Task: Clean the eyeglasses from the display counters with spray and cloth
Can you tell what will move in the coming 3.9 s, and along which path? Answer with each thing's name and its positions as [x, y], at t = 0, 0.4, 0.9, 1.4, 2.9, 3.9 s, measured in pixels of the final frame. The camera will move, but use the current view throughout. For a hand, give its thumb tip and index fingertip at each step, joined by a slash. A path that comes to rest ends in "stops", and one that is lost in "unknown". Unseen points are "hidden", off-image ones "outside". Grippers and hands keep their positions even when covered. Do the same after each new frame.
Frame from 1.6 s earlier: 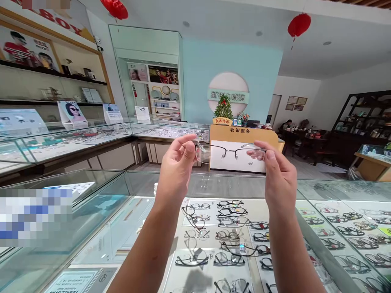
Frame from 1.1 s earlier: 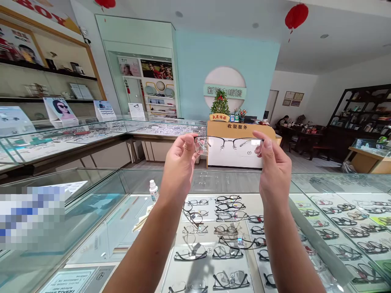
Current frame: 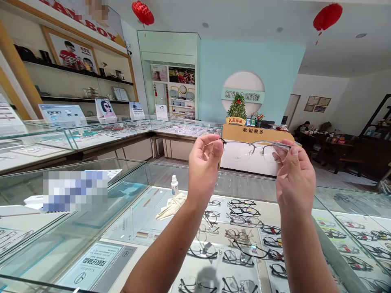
left hand: [218, 140]/[219, 139] [220, 143]/[218, 140] [222, 138]/[226, 139] [222, 136]/[228, 139] [219, 136]/[225, 136] [222, 135]/[232, 140]
right hand: [295, 147]/[283, 142] [293, 146]/[281, 145] [305, 149]/[294, 145] [306, 150]/[299, 148] [297, 149]/[285, 144] [288, 146]/[274, 149]

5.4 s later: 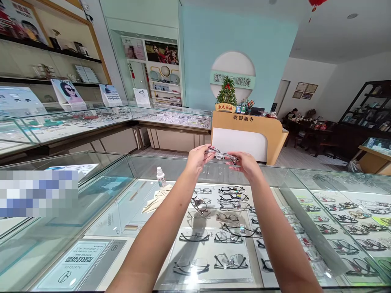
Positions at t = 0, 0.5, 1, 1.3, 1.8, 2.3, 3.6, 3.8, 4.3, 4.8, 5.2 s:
half-rim eyeglasses: [222, 155] [224, 163] [231, 141] [228, 144] [237, 185] [241, 195] [235, 192] stops
thin dark-framed eyeglasses: [239, 231] [239, 231] [239, 231] [239, 231] [239, 231] [239, 231] [239, 231] [243, 235] [231, 183] [220, 179] [221, 178]
left hand: [211, 145]/[211, 145] [218, 148]/[218, 150] [232, 147]/[230, 150] [232, 147]/[230, 151] [236, 189]/[234, 191] [240, 209]/[240, 213] [247, 224]/[245, 226] [247, 235]/[247, 237] [236, 188]/[231, 190] [223, 182]/[220, 185] [224, 182]/[221, 187]
right hand: [234, 155]/[228, 154] [224, 163]/[223, 165] [232, 147]/[233, 142] [231, 151]/[231, 142] [266, 177]/[263, 172] [266, 178]/[264, 179] [262, 179]/[260, 182] [262, 178]/[261, 182] [253, 181]/[250, 189] [233, 196]/[228, 207] [232, 196]/[227, 207]

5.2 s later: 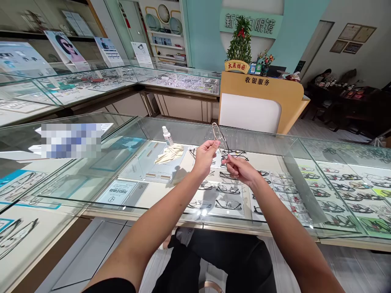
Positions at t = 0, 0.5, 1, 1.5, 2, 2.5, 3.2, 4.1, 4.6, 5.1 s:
thin dark-framed eyeglasses: [221, 140] [221, 140] [225, 162] [224, 170] [225, 170] [234, 170] [240, 182] [217, 189] [163, 207] [185, 212]
cream cleaning cloth: [170, 154] [170, 154] [170, 154] [170, 154] [170, 154] [170, 154] [170, 154] [170, 154] [165, 157] [239, 176]
left hand: [221, 141]/[219, 146] [223, 142]/[220, 148] [226, 157]/[221, 161] [228, 164]/[221, 167] [229, 164]/[222, 168] [235, 172]/[229, 173] [238, 183]/[235, 185] [207, 191]/[204, 193] [142, 215]/[141, 221] [168, 219]/[166, 222]
right hand: [228, 154]/[223, 164] [228, 151]/[226, 162] [242, 154]/[239, 145] [236, 158]/[233, 146] [234, 157]/[233, 149] [261, 139]/[256, 142] [239, 166]/[236, 166] [240, 152]/[241, 157] [163, 159]/[167, 155] [256, 183]/[249, 177]

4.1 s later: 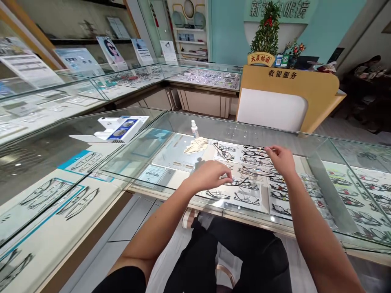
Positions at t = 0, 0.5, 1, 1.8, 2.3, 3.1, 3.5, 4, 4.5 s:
thin dark-framed eyeglasses: [239, 181] [196, 189] [213, 195] [248, 188] [257, 181] [251, 181] stops
round eyeglasses with white tag: [255, 161] [255, 161] [255, 161] [255, 161] [255, 161] [261, 161] [263, 161] [253, 141] [252, 143]
cream cleaning cloth: [197, 146] [191, 147] [262, 172] [305, 181] [309, 181] [313, 183] [314, 184] stops
left hand: [232, 181]/[229, 183] [183, 193]/[181, 197] [205, 199]/[200, 202] [244, 188]/[238, 191] [262, 179]/[258, 182] [261, 162]/[258, 161] [261, 162]/[259, 163] [254, 143]/[249, 146] [254, 143]/[250, 146]
right hand: [264, 149]/[264, 153] [191, 149]/[194, 146] [280, 180]/[273, 174] [313, 183]/[307, 180] [317, 182]/[314, 179] [322, 183]/[318, 182] [325, 184]/[320, 183] [264, 139]/[261, 140] [257, 146]/[256, 149]

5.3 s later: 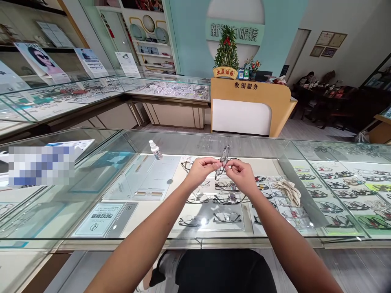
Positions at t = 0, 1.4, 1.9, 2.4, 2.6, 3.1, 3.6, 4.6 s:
round eyeglasses with white tag: [223, 162] [220, 153] [226, 151] [230, 160] [235, 155] [287, 139] [310, 149] [258, 152]
cream cleaning cloth: [287, 191] [287, 191] [287, 191] [287, 191] [287, 191] [287, 191] [297, 189] [146, 178]
left hand: [224, 164]/[221, 167] [216, 157]/[215, 158] [219, 161]/[218, 162] [225, 165]/[225, 165] [222, 161]/[224, 157] [240, 169]/[246, 168] [311, 172]/[307, 177] [157, 161]/[146, 156]
right hand: [225, 168]/[225, 170] [221, 173]/[219, 156] [235, 162]/[239, 146] [220, 170]/[218, 159] [227, 165]/[224, 155] [273, 146]/[271, 134] [297, 150]/[299, 134] [250, 159]/[248, 150]

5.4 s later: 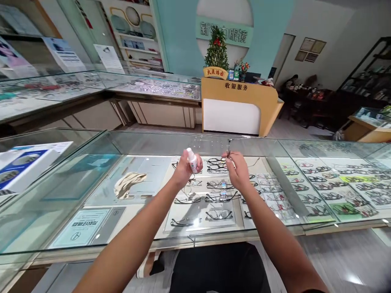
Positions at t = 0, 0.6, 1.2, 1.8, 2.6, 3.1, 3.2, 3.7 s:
round eyeglasses with white tag: [229, 151] [211, 157] [205, 163] [215, 154] [219, 152] [223, 150] stops
small white spray bottle: [192, 160] [187, 163] [193, 165] [197, 166] [156, 149] [155, 153] stops
cream cleaning cloth: [129, 184] [129, 184] [129, 184] [129, 184] [129, 184] [129, 184] [117, 182] [169, 162]
left hand: [188, 149]/[198, 165] [188, 151]/[195, 168] [197, 157]/[196, 169] [204, 162]/[200, 174] [164, 154]/[161, 154] [153, 163]/[144, 153] [148, 178]/[139, 168] [168, 156]/[172, 153]
right hand: [228, 159]/[221, 157] [211, 160]/[205, 167] [206, 164]/[200, 173] [217, 157]/[208, 162] [220, 156]/[212, 161] [222, 155]/[215, 159] stops

